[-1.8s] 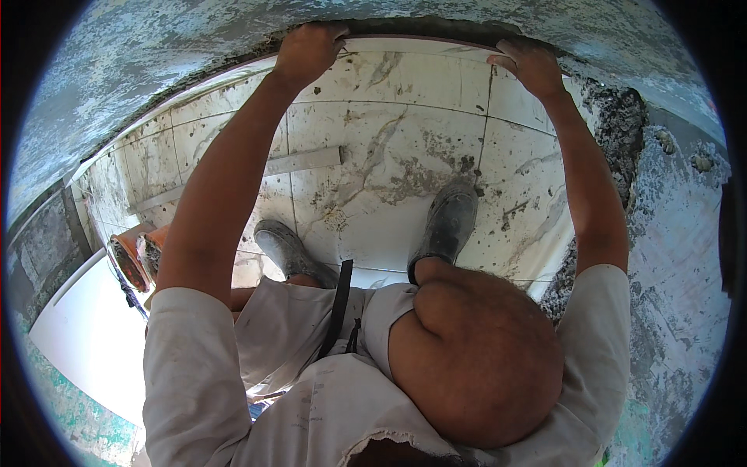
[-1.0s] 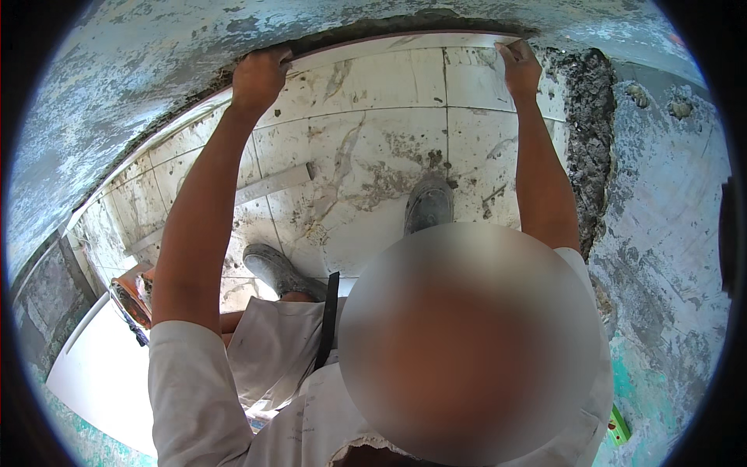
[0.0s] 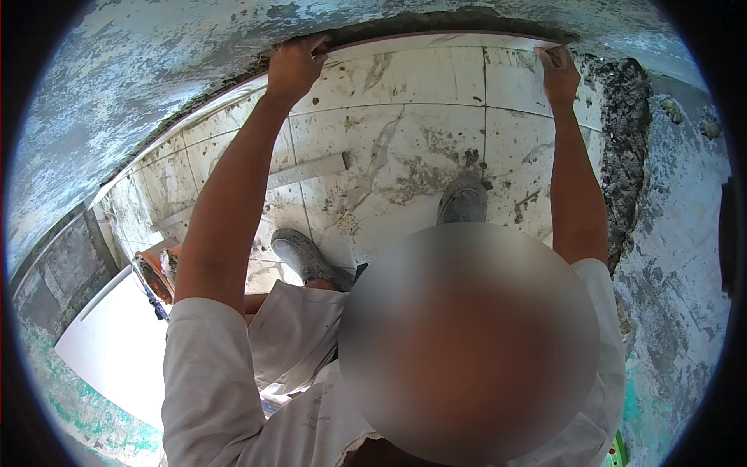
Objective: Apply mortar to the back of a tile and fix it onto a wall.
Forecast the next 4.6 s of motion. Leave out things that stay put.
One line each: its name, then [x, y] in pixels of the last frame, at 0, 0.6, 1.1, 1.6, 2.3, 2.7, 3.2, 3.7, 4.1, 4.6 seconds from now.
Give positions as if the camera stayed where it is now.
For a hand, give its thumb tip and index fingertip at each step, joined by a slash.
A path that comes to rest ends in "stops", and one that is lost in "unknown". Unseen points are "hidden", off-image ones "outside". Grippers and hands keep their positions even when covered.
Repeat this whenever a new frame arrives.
white marble-pattern tile strip with brown back: [426, 41] [431, 39] [429, 40] [422, 39] [428, 37] [432, 38] [431, 39] [441, 95] [305, 187] [159, 328]
left hand: [328, 57]/[328, 37] [327, 54]/[326, 38] [327, 55]/[325, 40] [326, 54]/[324, 43] [327, 55]/[323, 41] [328, 55]/[323, 41] [329, 55]/[324, 42] [307, 95]/[306, 77] [216, 245]/[214, 237] [204, 359]/[198, 357]
right hand: [537, 50]/[546, 47] [537, 49]/[546, 47] [539, 50]/[547, 45] [541, 50]/[548, 48] [538, 48]/[545, 42] [540, 48]/[546, 42] [541, 49]/[547, 43] [553, 111]/[560, 101] [426, 128]/[419, 108] [73, 280]/[56, 229]

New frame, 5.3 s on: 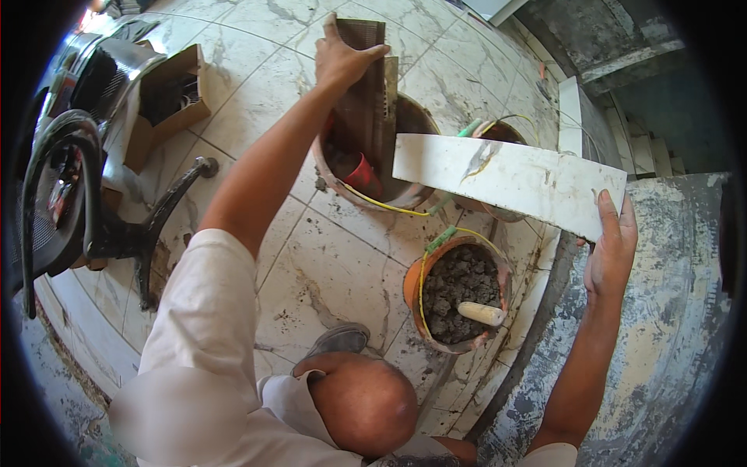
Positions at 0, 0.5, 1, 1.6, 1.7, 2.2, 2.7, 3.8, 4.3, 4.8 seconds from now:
white marble-pattern tile strip with brown back: [511, 179] [545, 186] [497, 122] [406, 130] [396, 122] [388, 101] stops
white marble-pattern tile strip with brown back: [360, 93] [364, 91] [359, 61] [210, 42] [192, 57] [245, 119] [498, 281] outside outside [411, 465]
left hand: [386, 51]/[325, 19] [395, 66]/[327, 32] [347, 4]/outside unknown
right hand: [605, 192]/[599, 180] [635, 202]/[631, 187] [574, 96]/[568, 80] [439, 93]/[438, 70] [438, 88]/[436, 66] [415, 92]/[438, 67] [472, 332]/[478, 305] outside outside outside

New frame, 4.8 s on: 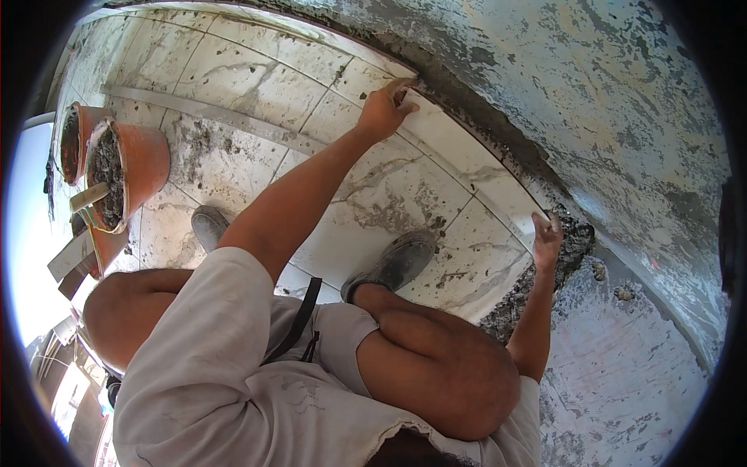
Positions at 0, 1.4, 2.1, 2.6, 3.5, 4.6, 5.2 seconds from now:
white marble-pattern tile strip with brown back: [479, 166] [444, 237] [467, 216] [484, 163] [477, 130] stops
left hand: [414, 106]/[411, 94] [388, 192]/[381, 177] [393, 156]/[387, 143] [415, 108]/[409, 104] [403, 76]/[401, 53] [411, 75]/[414, 61] [414, 73]/[413, 61]
right hand: [535, 216]/[542, 213] [522, 268]/[523, 275] [545, 271]/[542, 277] [539, 226]/[549, 224] [536, 182]/[547, 178] [529, 181]/[541, 187] [530, 178]/[540, 185]

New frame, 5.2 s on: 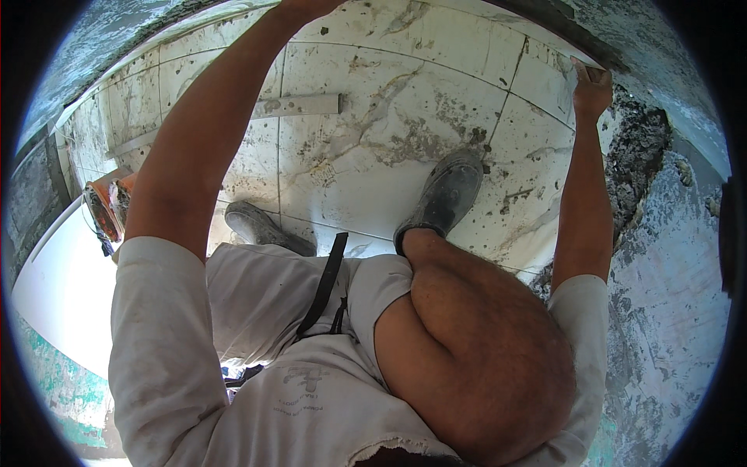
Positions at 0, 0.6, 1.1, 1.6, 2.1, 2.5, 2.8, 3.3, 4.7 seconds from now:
white marble-pattern tile strip with brown back: [479, 12] [484, 12] [481, 10] [475, 10] [482, 10] [507, 51] [365, 137] [197, 239] [259, 259]
steel trowel with wooden handle: [128, 244] [128, 244] [128, 244] [128, 244] [128, 244] [128, 244] [128, 244] [128, 244] [123, 207]
left hand: outside outside outside outside outside [375, 2]/outside [255, 136]/[251, 132] [208, 279]/[205, 264] [294, 295]/[300, 283]
right hand: [574, 61]/[588, 69] [576, 62]/[590, 69] [577, 63]/[593, 68] [573, 60]/[586, 68] [575, 62]/[589, 69] [604, 134]/[610, 126] [524, 179]/[515, 158] [223, 155]/[206, 168] [112, 208]/[127, 200]

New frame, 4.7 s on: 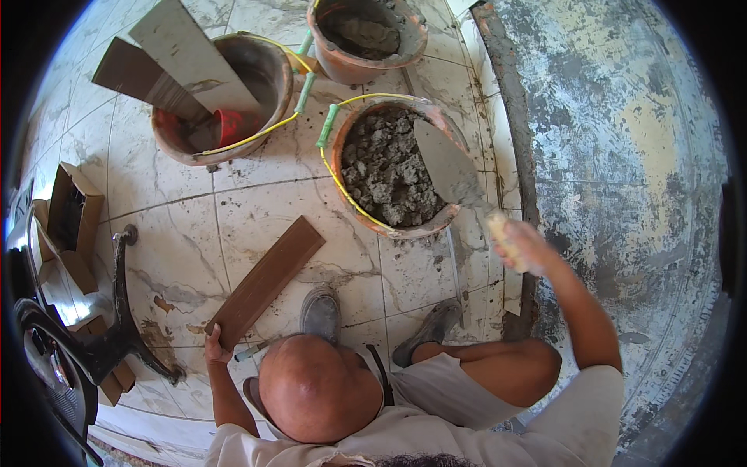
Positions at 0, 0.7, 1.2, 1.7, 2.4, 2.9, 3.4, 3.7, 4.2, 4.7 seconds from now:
white marble-pattern tile strip with brown back: [266, 280] [285, 260] stops
steel trowel with wooden handle: [465, 187] [432, 190] [430, 195] [421, 224] [484, 176] [456, 194] [467, 189] [489, 110] [389, 27] [354, 47]
orange water bucket with yellow handle: [224, 100] [224, 100] [231, 104] [221, 110] [204, 158] stops
orange bucket of smooth cement paste: [368, 35] [368, 35] [368, 35] [368, 35] [368, 35] [368, 35] [357, 30] [359, 36] [353, 48] [351, 45]
left hand: [215, 325]/[221, 317] [195, 275]/[192, 283] [159, 140]/[172, 146] [179, 166]/[178, 162] [184, 233]/[180, 236] [303, 138]/[290, 132] [339, 44]/[329, 54] [333, 60]/[329, 60] [313, 72]/[305, 74] [315, 74]/[306, 72]
right hand: [504, 222]/[494, 236] [440, 241]/[444, 212] [396, 215]/[406, 206] [443, 209]/[462, 198] [512, 245]/[504, 229] [443, 245]/[459, 228] [453, 245]/[462, 233] [497, 171]/[507, 151] [427, 37]/[427, 32] [384, 56]/[384, 59]

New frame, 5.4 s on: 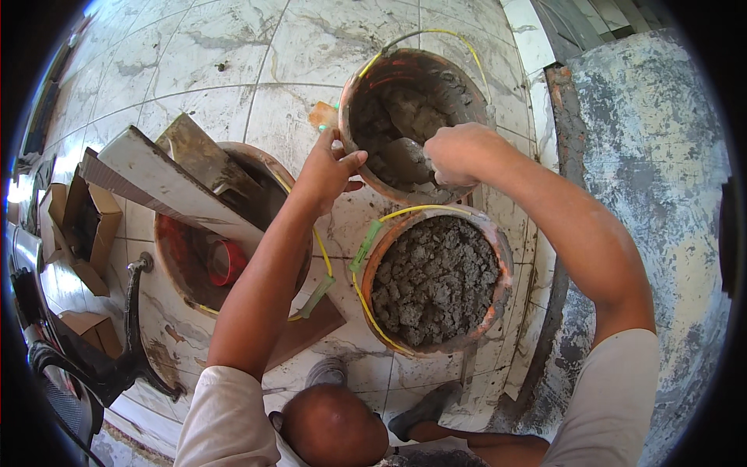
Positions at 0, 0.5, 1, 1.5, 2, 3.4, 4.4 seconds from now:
white marble-pattern tile strip with brown back: [306, 329] [306, 329] [306, 329] [306, 329] [306, 329] [290, 342] [364, 321]
steel trowel with wooden handle: [409, 161] [436, 135] [447, 153] [422, 160] [422, 165] [512, 263] [556, 333]
left hand: [366, 151]/[353, 140] [366, 152]/[353, 140] [367, 148]/[355, 136] [362, 143]/[359, 138] [356, 149]/[350, 140] [266, 409]/[232, 371] [318, 418]/[363, 358]
right hand: [453, 173]/[451, 165] [469, 159]/[469, 146] [487, 183]/[487, 172] [463, 178]/[463, 169] [459, 187]/[458, 182] [520, 280]/[515, 273] [554, 358]/[542, 348]

